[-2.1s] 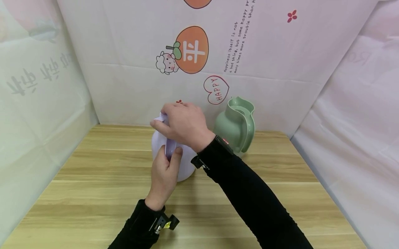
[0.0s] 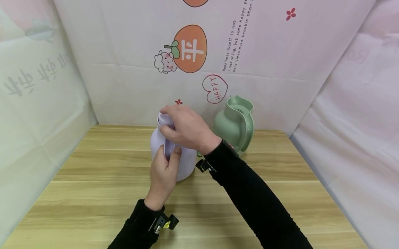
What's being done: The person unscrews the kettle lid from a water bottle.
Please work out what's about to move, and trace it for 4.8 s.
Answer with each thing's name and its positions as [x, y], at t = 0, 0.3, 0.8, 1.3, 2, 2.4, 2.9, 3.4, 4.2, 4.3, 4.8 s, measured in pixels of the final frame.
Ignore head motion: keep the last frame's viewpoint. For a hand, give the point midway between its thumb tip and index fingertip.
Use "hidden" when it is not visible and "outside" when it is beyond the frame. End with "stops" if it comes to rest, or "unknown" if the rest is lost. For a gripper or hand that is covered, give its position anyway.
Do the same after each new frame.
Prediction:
lavender kettle: [173, 149] [173, 149] [173, 149] [173, 148] [173, 146] [173, 145] [170, 143] [167, 142] [163, 139] [162, 139] [158, 136]
lavender and white kettle lid: [171, 116] [171, 115] [170, 114] [175, 106] [194, 105] [206, 112] [207, 129] [203, 139] [200, 145] [199, 145] [194, 148]
left hand: [181, 151] [181, 150] [181, 150] [181, 150] [179, 150] [175, 148] [171, 146] [166, 145] [160, 141] [160, 140] [156, 136]
right hand: [166, 119] [172, 119] [173, 114] [178, 100] [205, 97] [219, 105] [218, 124] [212, 135] [208, 143] [208, 143] [201, 148]

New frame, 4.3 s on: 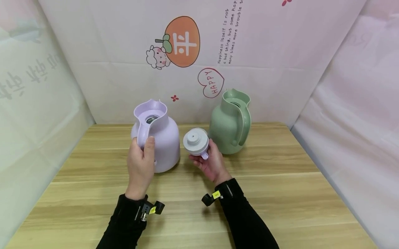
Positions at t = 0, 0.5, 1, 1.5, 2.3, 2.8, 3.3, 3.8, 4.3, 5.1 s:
lavender kettle: [155, 137] [151, 134] [147, 132] [144, 129] [140, 125] stops
lavender and white kettle lid: [196, 142] [190, 145] [186, 149] [182, 149] [176, 139] stops
left hand: [153, 139] [149, 135] [145, 131] [142, 127] [137, 123] stops
right hand: [205, 140] [197, 145] [191, 154] [187, 153] [180, 148] [178, 146] [177, 147] [179, 149] stops

